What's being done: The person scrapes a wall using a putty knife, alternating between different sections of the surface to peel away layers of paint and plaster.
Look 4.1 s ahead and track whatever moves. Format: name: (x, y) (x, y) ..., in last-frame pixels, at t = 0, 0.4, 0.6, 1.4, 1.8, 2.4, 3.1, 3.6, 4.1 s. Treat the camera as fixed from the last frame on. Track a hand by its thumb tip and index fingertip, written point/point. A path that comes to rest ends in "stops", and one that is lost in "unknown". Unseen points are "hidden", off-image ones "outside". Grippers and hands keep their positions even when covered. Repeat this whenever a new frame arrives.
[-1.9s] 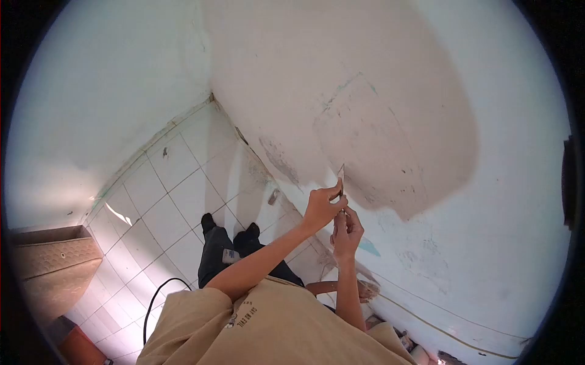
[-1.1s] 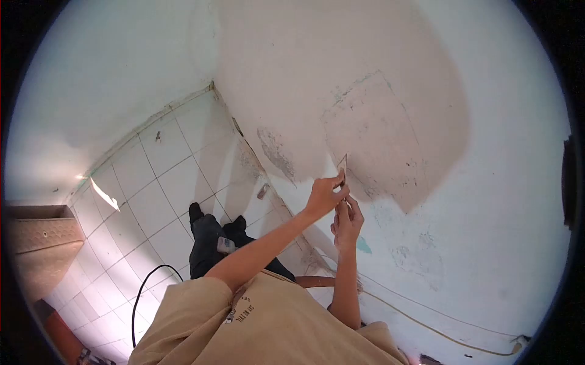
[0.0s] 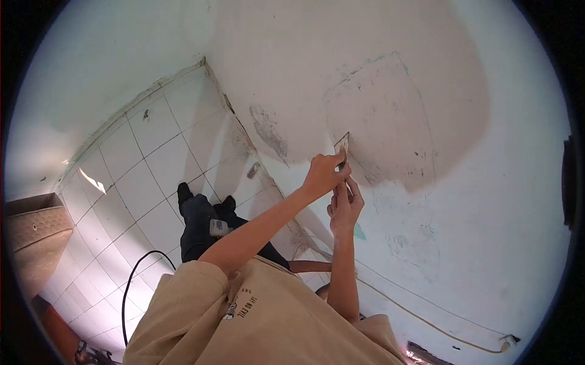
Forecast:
metal putty knife: (343, 155) (342, 151) (340, 152) (338, 148) (339, 144) (338, 144) (333, 141) stops
left hand: (348, 167)/(344, 151) (348, 164)/(344, 147) (345, 162)/(341, 142) (343, 161)/(338, 144) (346, 159)/(340, 142) (344, 160)/(341, 146) (338, 154)/(334, 137) stops
right hand: (341, 181)/(340, 175) (340, 179)/(339, 173) (339, 177)/(339, 170) (334, 175)/(335, 169) (342, 176)/(343, 170) (335, 173)/(336, 168) (330, 171)/(331, 165) (334, 170)/(334, 165) (333, 168)/(335, 161)

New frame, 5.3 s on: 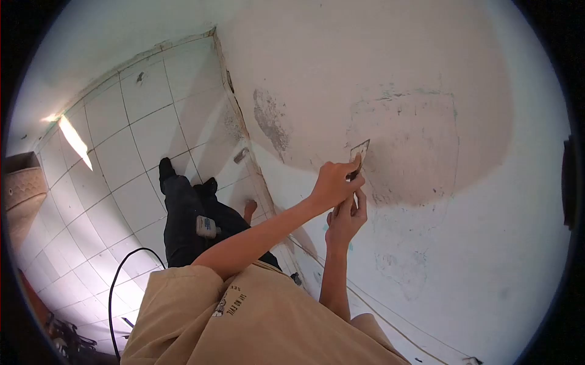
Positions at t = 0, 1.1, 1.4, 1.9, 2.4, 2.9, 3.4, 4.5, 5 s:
metal putty knife: (357, 162) (355, 146) (360, 147) (358, 144) (348, 173) (356, 167) (353, 159) stops
left hand: (359, 177)/(361, 156) (362, 160)/(358, 145) (368, 160)/(365, 142) (363, 162)/(361, 141) (344, 173)/(343, 162) (364, 182)/(353, 150) (358, 171)/(353, 143) (355, 162)/(350, 133) (355, 164)/(351, 136)
right hand: (348, 191)/(349, 183) (356, 175)/(355, 167) (363, 174)/(361, 166) (356, 176)/(357, 170) (351, 199)/(345, 192) (353, 201)/(357, 188) (352, 184)/(352, 171) (346, 178)/(347, 164) (349, 182)/(351, 171)

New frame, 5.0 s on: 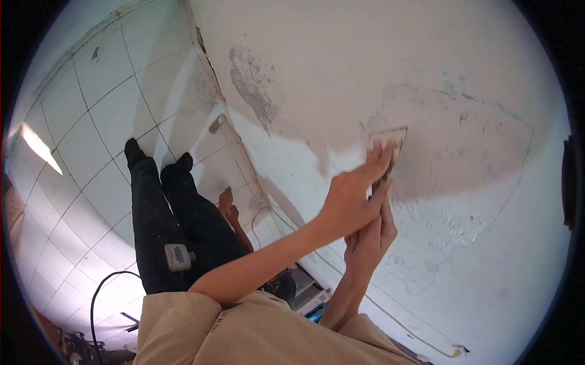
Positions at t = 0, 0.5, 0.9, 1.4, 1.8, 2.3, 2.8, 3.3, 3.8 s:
metal putty knife: (385, 164) (378, 161) (381, 153) (384, 150) (390, 160) (389, 158) (388, 152) (392, 146) (394, 145)
left hand: (391, 179)/(391, 138) (382, 180)/(383, 140) (388, 175)/(389, 137) (390, 170)/(390, 131) (397, 178)/(398, 136) (392, 175)/(396, 138) (395, 172)/(398, 135) (394, 167)/(399, 134) (396, 166)/(401, 131)
right hand: (378, 201)/(377, 179) (369, 195)/(371, 175) (373, 191)/(375, 169) (379, 188)/(378, 166) (386, 192)/(376, 171) (383, 193)/(379, 172) (383, 191)/(376, 169) (385, 188)/(379, 166) (385, 187)/(383, 165)

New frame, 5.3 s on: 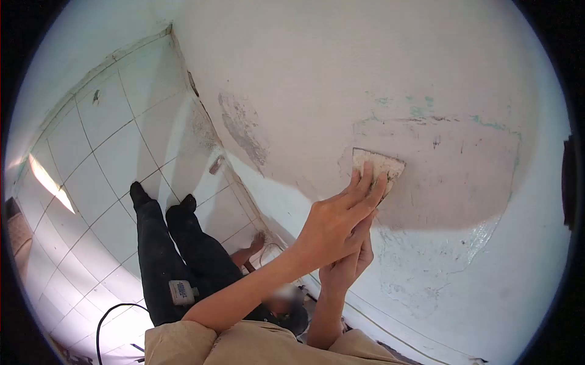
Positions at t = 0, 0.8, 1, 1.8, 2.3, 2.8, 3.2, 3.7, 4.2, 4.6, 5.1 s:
metal putty knife: (374, 186) (370, 184) (365, 176) (369, 177) (374, 172) (370, 171) (370, 170) (369, 181) (364, 170) (365, 180) (365, 180)
left hand: (374, 209)/(385, 171) (367, 203)/(379, 168) (363, 197)/(375, 158) (367, 206)/(379, 167) (375, 200)/(385, 160) (370, 198)/(380, 159) (371, 194)/(381, 156) (363, 211)/(376, 175) (360, 199)/(371, 161) (362, 204)/(374, 166) (360, 206)/(371, 169)
right hand: (359, 227)/(355, 206) (354, 220)/(345, 202) (348, 217)/(338, 202) (352, 224)/(343, 207) (370, 224)/(355, 212) (359, 221)/(341, 220) (356, 216)/(338, 217) (352, 227)/(346, 211) (346, 216)/(346, 196) (345, 218)/(350, 197) (348, 220)/(342, 202)

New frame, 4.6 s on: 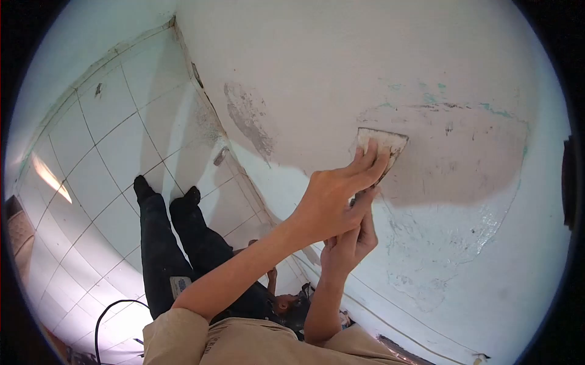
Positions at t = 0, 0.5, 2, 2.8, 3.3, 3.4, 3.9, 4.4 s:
metal putty knife: (378, 165) (378, 165) (384, 154) (318, 137) (164, 198) (163, 204) (175, 187) (210, 138)
left hand: (375, 190)/(388, 151) (374, 192)/(385, 154) (384, 180)/(395, 139) (165, 199)/(169, 177) (125, 180)/(129, 173) (138, 187)/(141, 182) (163, 169)/(165, 169) (214, 143)/(212, 122)
right hand: (357, 205)/(362, 183) (361, 207)/(354, 189) (371, 201)/(357, 193) (295, 170)/(318, 152) (158, 214)/(172, 208) (155, 220)/(167, 217) (174, 195)/(175, 196) (210, 151)/(208, 148)

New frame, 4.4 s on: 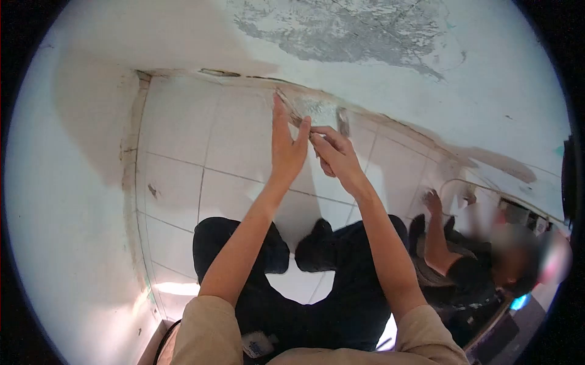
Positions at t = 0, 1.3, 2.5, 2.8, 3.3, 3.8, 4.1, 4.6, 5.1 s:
metal putty knife: (295, 118) (286, 56) (269, 66) (263, 60) (274, 61) (254, 79) (259, 72) (270, 67) (280, 52)
left hand: (309, 119)/(276, 94) (279, 71)/(259, 48) (188, 90)/(193, 71) (174, 98)/(178, 77) (171, 103)/(171, 79) (164, 109)/(166, 84) (161, 110)/(161, 84) (155, 108)/(157, 83) unknown
right hand: (316, 136)/(308, 133) (311, 79)/(312, 71) (281, 82)/(286, 78) (280, 94)/(278, 73) (289, 88)/(289, 81) (269, 101)/(274, 92) (272, 102)/(274, 83) (281, 90)/(283, 84) (293, 74)/(296, 70)

